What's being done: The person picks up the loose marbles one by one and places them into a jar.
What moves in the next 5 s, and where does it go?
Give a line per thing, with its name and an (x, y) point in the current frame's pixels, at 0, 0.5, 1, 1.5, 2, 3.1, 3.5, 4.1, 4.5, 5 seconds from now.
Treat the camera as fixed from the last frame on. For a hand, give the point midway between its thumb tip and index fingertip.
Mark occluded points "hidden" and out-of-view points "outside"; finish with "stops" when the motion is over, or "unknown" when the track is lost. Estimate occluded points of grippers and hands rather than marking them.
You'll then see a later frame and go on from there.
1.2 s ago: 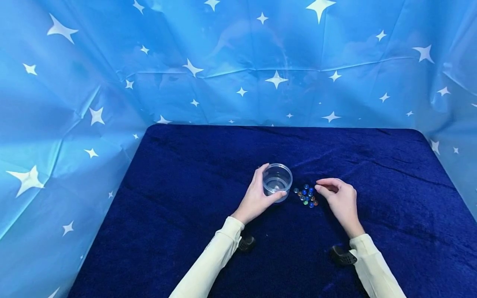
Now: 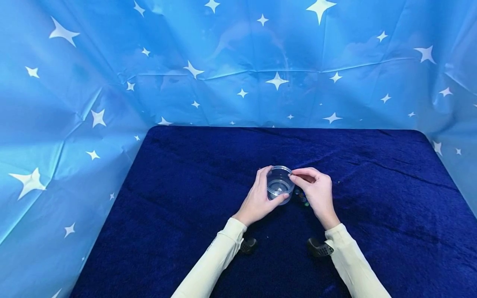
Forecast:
right hand: (273, 171) (272, 171) (271, 170) (271, 170) (273, 170) (290, 173) (294, 181) (291, 185) stops

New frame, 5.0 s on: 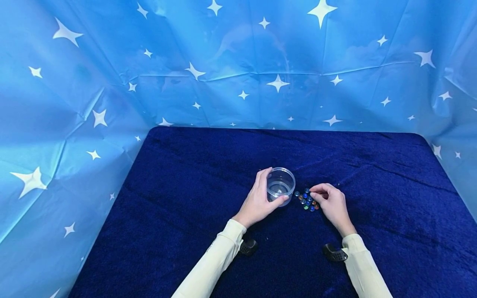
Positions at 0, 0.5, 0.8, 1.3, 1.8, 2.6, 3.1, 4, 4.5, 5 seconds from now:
blue glass marble: (311, 192) (317, 188) (315, 183) (307, 175) (286, 179) (280, 179) stops
right hand: (291, 188) (298, 183) (296, 178) (289, 171) (270, 174) (263, 176) stops

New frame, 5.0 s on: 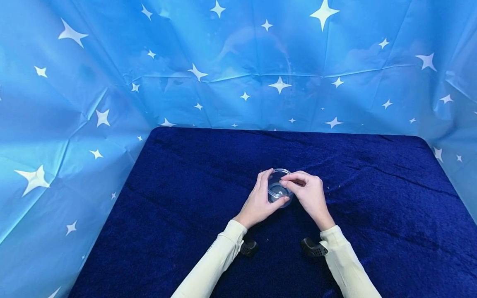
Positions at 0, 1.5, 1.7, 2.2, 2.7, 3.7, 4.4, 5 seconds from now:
right hand: (265, 177) (268, 177) (269, 177) (274, 176) (282, 176) (289, 181) (288, 183) (287, 185)

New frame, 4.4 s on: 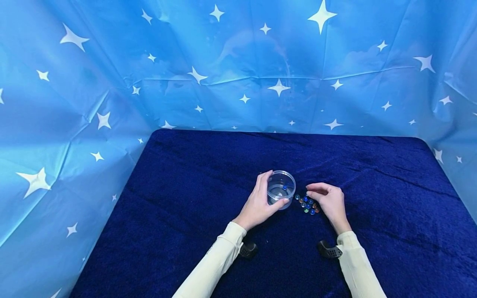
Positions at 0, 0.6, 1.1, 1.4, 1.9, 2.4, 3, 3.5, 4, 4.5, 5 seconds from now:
clear bluish glass marble: (307, 193) (306, 192) (306, 192) (306, 192) (305, 192) (306, 190) (309, 185) (306, 182) (299, 179) (290, 181) (285, 182)
right hand: (288, 185) (287, 186) (287, 187) (287, 187) (286, 188) (287, 186) (290, 181) (287, 178) (281, 175) (274, 176) (269, 178)

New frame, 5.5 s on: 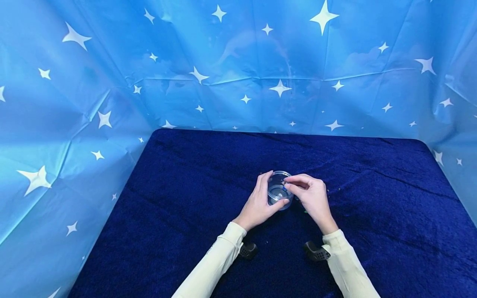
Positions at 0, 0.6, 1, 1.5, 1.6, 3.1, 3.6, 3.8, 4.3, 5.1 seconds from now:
clear bluish glass marble: (283, 182) (283, 182) (283, 183) (288, 192) stops
clear greenish glass marble: (298, 197) (298, 197) (298, 197) (298, 197) (298, 197) (298, 197) (297, 196) (296, 194) (301, 188) (303, 182)
right hand: (268, 178) (268, 179) (268, 179) (277, 174) (279, 174) (277, 191) (277, 191) (278, 189) (282, 184) (285, 180)

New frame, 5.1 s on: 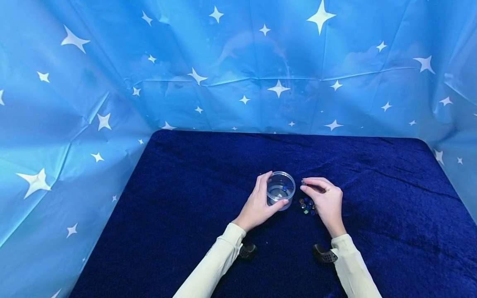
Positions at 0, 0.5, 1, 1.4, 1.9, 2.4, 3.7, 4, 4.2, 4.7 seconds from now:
clear greenish glass marble: (303, 182) (299, 180) (295, 177) (294, 177) (290, 179) (285, 182) (282, 184) (282, 184) (280, 189) (280, 189)
right hand: (284, 180) (280, 178) (279, 175) (277, 175) (273, 177) (268, 180) (267, 180) (267, 180) (269, 179) (278, 177)

